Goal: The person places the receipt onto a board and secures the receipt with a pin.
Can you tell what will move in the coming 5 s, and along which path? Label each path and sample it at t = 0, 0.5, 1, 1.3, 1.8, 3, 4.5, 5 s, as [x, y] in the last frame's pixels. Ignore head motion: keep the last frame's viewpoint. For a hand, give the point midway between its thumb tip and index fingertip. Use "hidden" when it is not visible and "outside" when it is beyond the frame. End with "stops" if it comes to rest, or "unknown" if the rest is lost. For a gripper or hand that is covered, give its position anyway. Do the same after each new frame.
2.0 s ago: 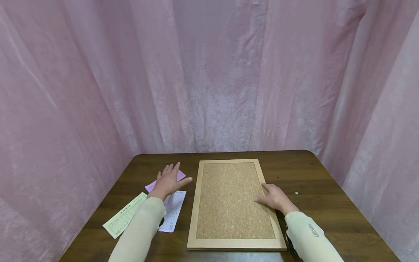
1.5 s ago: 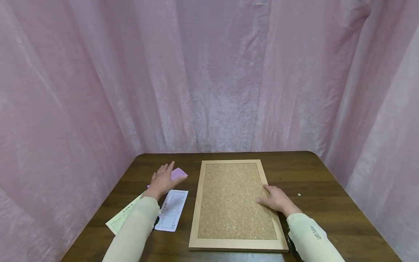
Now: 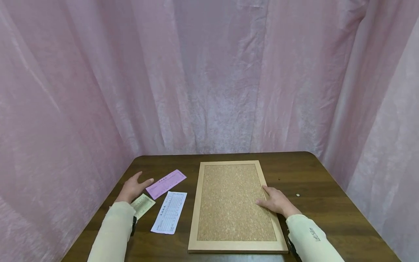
left hand: [145, 176] [142, 178] [143, 182] [144, 183] [145, 184] [146, 188] stops

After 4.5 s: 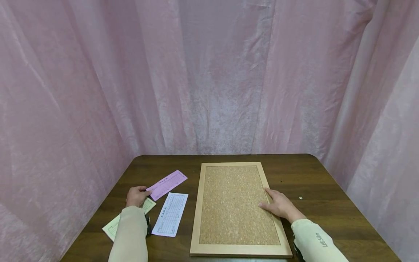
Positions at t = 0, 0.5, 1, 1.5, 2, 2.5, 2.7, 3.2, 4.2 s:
left hand: [147, 190] [147, 190] [148, 191] [148, 191] [147, 191] [148, 190] [148, 190] [147, 185] [148, 180]

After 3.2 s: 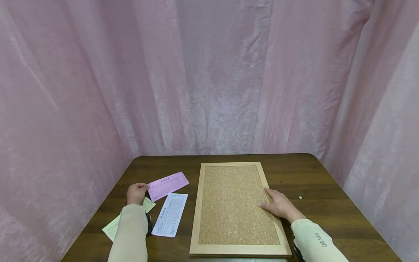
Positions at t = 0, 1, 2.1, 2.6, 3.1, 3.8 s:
pink paper receipt: [168, 186] [169, 182] [174, 173] [170, 181] [173, 174] [181, 167]
left hand: [147, 186] [148, 181] [156, 170] [151, 175] [153, 172] [161, 167]

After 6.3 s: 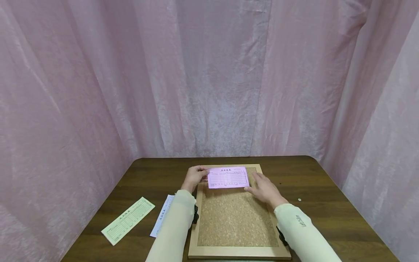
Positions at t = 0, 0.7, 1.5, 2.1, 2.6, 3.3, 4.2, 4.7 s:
pink paper receipt: [228, 178] [230, 184] [231, 185] stops
left hand: [207, 171] [210, 175] [212, 176] [212, 177] [211, 176] [212, 177] [214, 186] [214, 186]
right hand: [246, 178] [244, 181] [245, 186] [245, 187] stops

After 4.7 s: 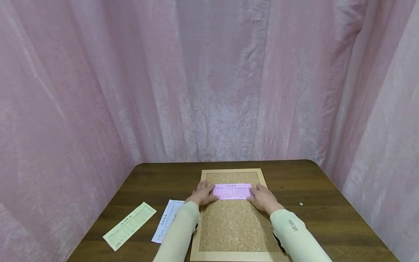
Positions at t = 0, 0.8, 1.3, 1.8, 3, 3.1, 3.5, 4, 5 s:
right hand: [247, 193] [247, 193] [249, 193] [249, 193] [274, 177] [276, 177] [281, 177] [284, 180] [283, 184]

